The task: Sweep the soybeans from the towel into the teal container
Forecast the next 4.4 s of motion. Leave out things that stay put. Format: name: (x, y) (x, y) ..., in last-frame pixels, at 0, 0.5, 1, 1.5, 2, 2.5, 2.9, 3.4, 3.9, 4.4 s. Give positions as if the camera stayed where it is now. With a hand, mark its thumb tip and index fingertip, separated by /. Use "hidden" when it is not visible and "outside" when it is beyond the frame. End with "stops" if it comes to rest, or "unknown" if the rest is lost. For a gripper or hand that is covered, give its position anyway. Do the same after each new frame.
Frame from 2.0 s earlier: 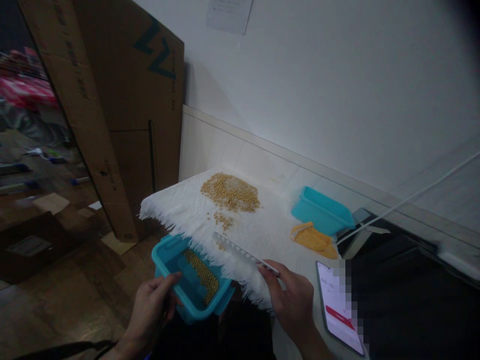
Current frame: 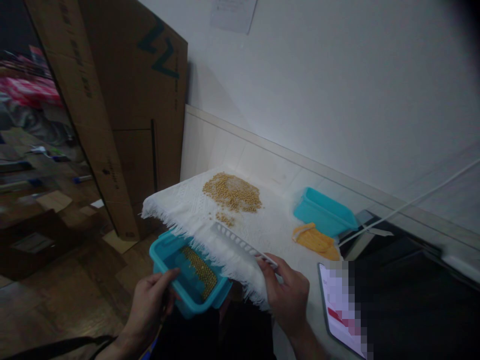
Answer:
white slotted plastic scraper: (243, 250) (246, 237) (245, 237) (241, 236) (245, 243) (242, 240) (244, 250) (244, 253) (238, 255) (224, 254)
right hand: (262, 262)/(258, 257) (264, 252)/(262, 247) (263, 252)/(260, 247) (259, 252)/(256, 247) (264, 260)/(262, 254) (259, 258)/(256, 253) (263, 266)/(260, 261) (263, 270)/(259, 265) (257, 270)/(252, 265) (247, 265)/(242, 261)

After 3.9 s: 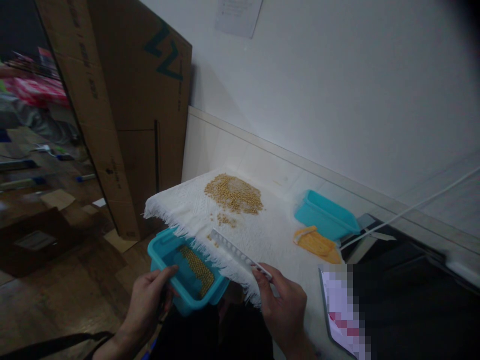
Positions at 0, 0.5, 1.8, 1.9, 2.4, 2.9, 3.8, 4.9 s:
white slotted plastic scraper: (240, 256) (226, 255) (232, 241) (231, 245) (237, 218) (232, 217) (224, 216) (237, 223)
teal container with soybeans: (188, 270) (186, 268) (183, 267) (184, 266) (184, 267) (183, 266) (182, 264) (178, 261)
small batch of soybeans: (224, 222) (225, 220) (223, 220) (223, 220) (219, 218) (214, 217) (211, 217) hidden
left hand: (178, 265)/(175, 293) (176, 262)/(173, 291) (173, 261)/(171, 289) (173, 261)/(170, 289) (173, 261)/(172, 288) (173, 262)/(170, 289) (171, 260)/(169, 287) (167, 258)/(167, 283)
right hand: (259, 272)/(254, 267) (250, 266)/(244, 262) (249, 255)/(246, 251) (249, 258)/(244, 254) (250, 232)/(249, 232) (242, 225)/(240, 233) (234, 223)/(232, 230) (252, 237)/(251, 235)

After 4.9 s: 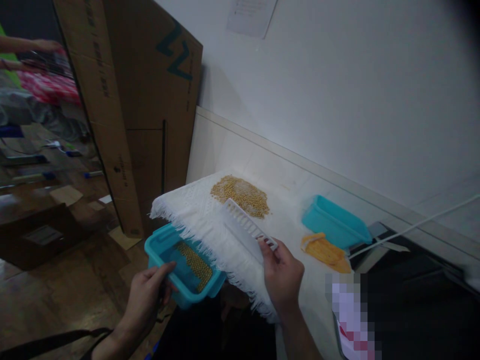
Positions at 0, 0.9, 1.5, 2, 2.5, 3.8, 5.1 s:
white slotted plastic scraper: (247, 229) (256, 236) (259, 242) (257, 246) (256, 252) (255, 260) (240, 249)
teal container with soybeans: (185, 265) (197, 278) (198, 280) (198, 280) (199, 279) (198, 277) (195, 274)
small batch of soybeans: hidden (232, 227) (231, 229) (229, 231) (225, 234) (223, 239) (215, 243)
left hand: (174, 261)/(174, 288) (186, 274)/(183, 299) (187, 278)/(182, 302) (188, 276)/(183, 303) (188, 276)/(184, 303) (187, 269)/(183, 300) (184, 268)/(181, 299)
right hand: (263, 245)/(261, 241) (276, 250)/(273, 247) (279, 257)/(276, 254) (277, 262)/(273, 258) (277, 265)/(271, 262) (277, 276)/(271, 271) (258, 264)/(254, 260)

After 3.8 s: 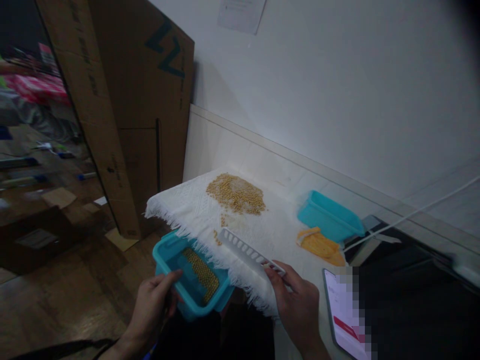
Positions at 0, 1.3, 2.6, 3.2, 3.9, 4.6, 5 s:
white slotted plastic scraper: (249, 255) (234, 245) (237, 245) (267, 230) (249, 233) (241, 220) (240, 220)
small batch of soybeans: (218, 236) (210, 240) hidden (225, 218) (225, 219) (219, 222) (218, 223)
right hand: (270, 270)/(265, 265) (251, 259)/(248, 256) (255, 254)/(252, 254) (284, 235)/(282, 234) (260, 244)/(258, 249) (254, 231)/(252, 231) (254, 229)/(253, 230)

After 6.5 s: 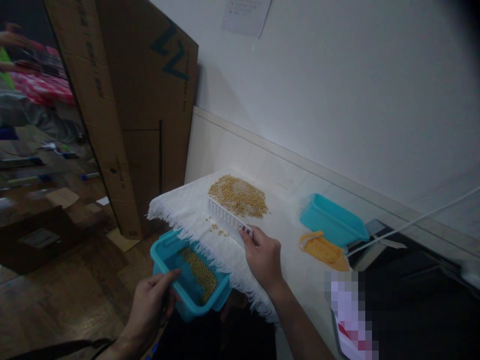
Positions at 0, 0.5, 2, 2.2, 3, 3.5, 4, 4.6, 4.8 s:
white slotted plastic scraper: (229, 221) (233, 225) (245, 246) (245, 246) (245, 251) (238, 255) (242, 241) (226, 225) (226, 223)
small batch of soybeans: (216, 228) (213, 228) (214, 231) (213, 231) (212, 233) (209, 237) (210, 228) stops
right hand: (245, 232)/(240, 230) (252, 239)/(249, 235) (264, 263)/(261, 257) (263, 261)/(261, 257) (263, 267)/(259, 262) (260, 269)/(255, 265) (253, 254)/(251, 257) (238, 231)/(236, 234) (238, 228)/(236, 229)

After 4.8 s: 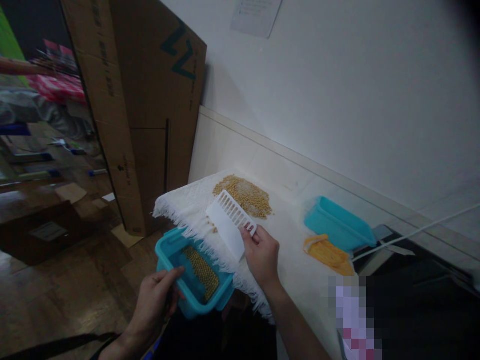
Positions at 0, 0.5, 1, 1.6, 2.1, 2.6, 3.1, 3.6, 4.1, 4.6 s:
white slotted plastic scraper: (231, 223) (246, 221) (247, 223) (244, 241) (240, 244) (238, 225) (226, 222) (216, 232) (261, 230) (267, 215)
teal container with soybeans: (194, 273) (195, 273) (193, 271) (190, 267) (190, 266) (187, 264) (181, 258) (181, 258) (189, 267) (191, 268)
left hand: (183, 266)/(181, 296) (183, 266)/(181, 295) (181, 264)/(180, 294) (178, 262)/(176, 289) (177, 261)/(174, 289) (175, 259)/(174, 285) (170, 255)/(169, 279) (170, 255)/(169, 280) (177, 264)/(175, 286) (182, 261)/(178, 287)
right hand: (243, 229)/(241, 230) (259, 223)/(258, 225) (262, 229)/(260, 229) (259, 257)/(256, 254) (257, 259)/(253, 258) (252, 236)/(249, 236) (240, 229)/(237, 230) (235, 241)/(232, 241) (277, 233)/(275, 232) (282, 216)/(282, 218)

